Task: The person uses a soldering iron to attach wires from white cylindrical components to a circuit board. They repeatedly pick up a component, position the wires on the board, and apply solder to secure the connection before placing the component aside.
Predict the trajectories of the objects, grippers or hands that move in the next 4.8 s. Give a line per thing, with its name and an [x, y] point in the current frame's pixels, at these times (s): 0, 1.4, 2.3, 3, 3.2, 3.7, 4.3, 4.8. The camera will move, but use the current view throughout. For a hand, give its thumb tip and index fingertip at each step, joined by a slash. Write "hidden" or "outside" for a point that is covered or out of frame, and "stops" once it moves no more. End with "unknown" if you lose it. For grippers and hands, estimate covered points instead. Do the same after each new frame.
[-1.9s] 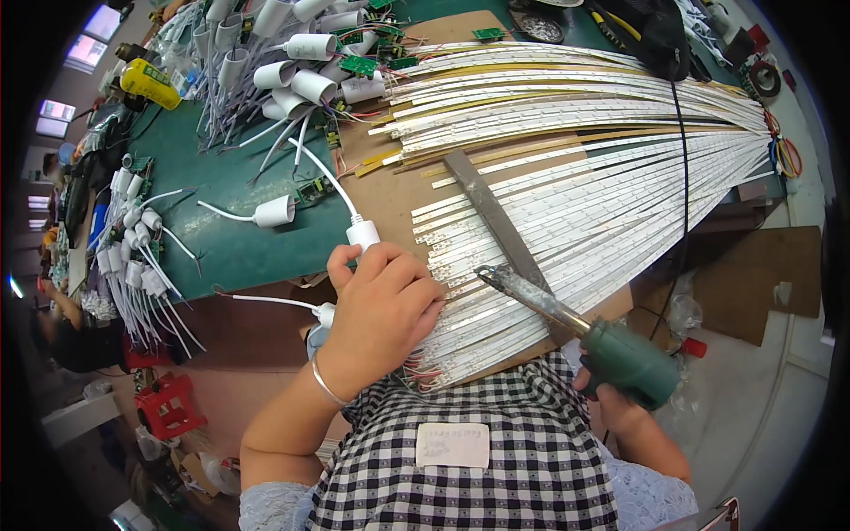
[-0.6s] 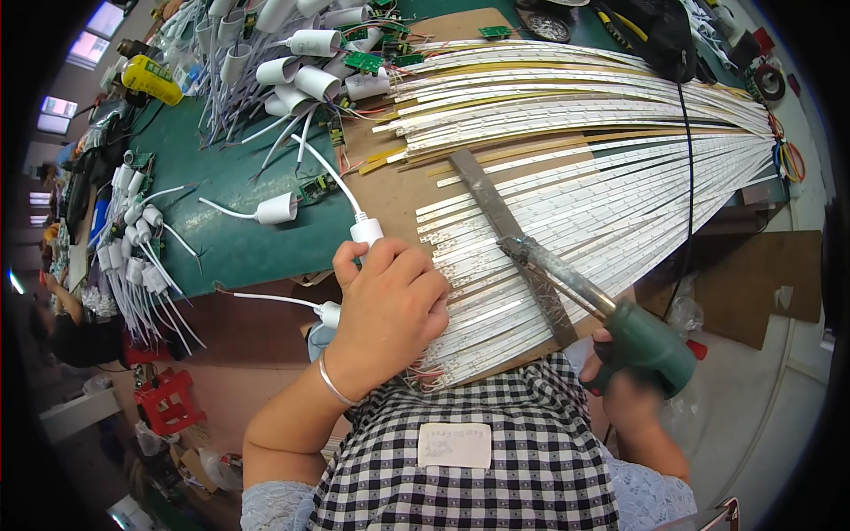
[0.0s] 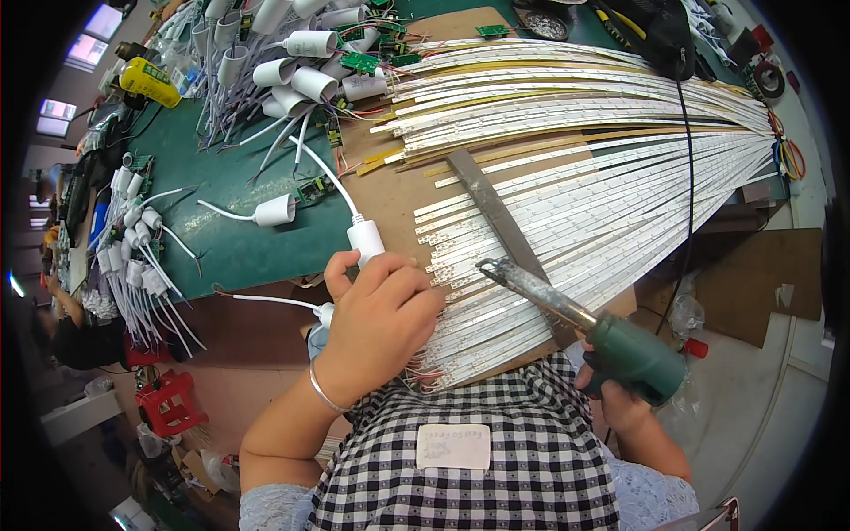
green soldering gun: [622, 350] [583, 366] [744, 203] [738, 168] [692, 238] [694, 290] [688, 289] [685, 297]
white cylindrical component with cable and driver board: [365, 242] [358, 233] [360, 228] [357, 232] [358, 230] [362, 240] [357, 361] [340, 345]
white cylindrical component with cable and driver board: [274, 211] [274, 211] [274, 211] [274, 211] [274, 211] [274, 211] [274, 211] [252, 224]
left hand: [426, 311]/[435, 306] [431, 302]/[433, 302] [429, 302]/[429, 299] [433, 300]/[432, 300] [433, 301]/[435, 300] [354, 266]/[386, 252] [347, 373]/[356, 349] [329, 194]/[331, 181]
right hand: [603, 387]/[591, 337] [569, 393]/[564, 363] [709, 226]/[709, 192] [729, 205]/[713, 168] [681, 278]/[675, 236] [672, 331]/[660, 286] [661, 333]/[650, 287] [656, 340]/[640, 295]

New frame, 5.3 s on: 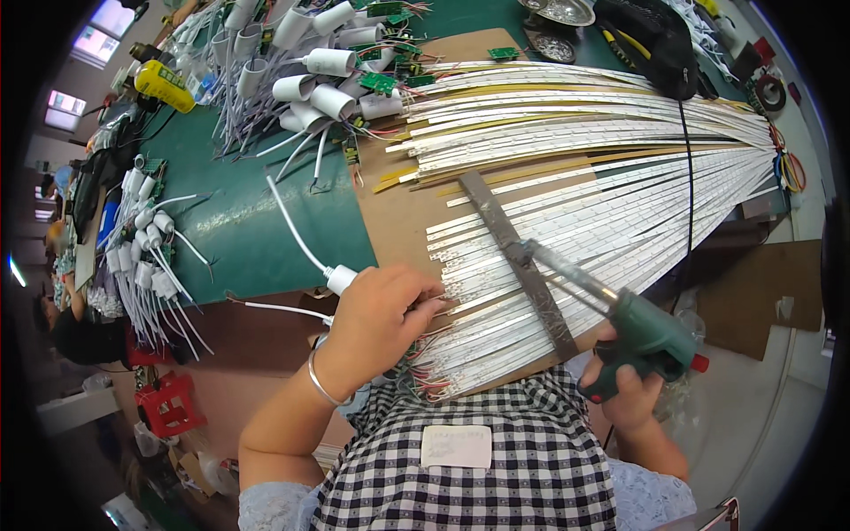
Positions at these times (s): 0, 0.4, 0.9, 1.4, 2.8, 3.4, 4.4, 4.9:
green soldering gun: [643, 329] [618, 348] [595, 378] [585, 385] [612, 380] [592, 381] [585, 383] [605, 383]
white cylindrical component with cable and driver board: [344, 281] [342, 296] stops
right hand: [622, 370]/[620, 318] [597, 388]/[598, 337] [570, 398]/[564, 373] [567, 398]/[561, 364] [570, 390]/[575, 362] [568, 399]/[567, 364] [556, 398]/[560, 366] [566, 386]/[570, 365]

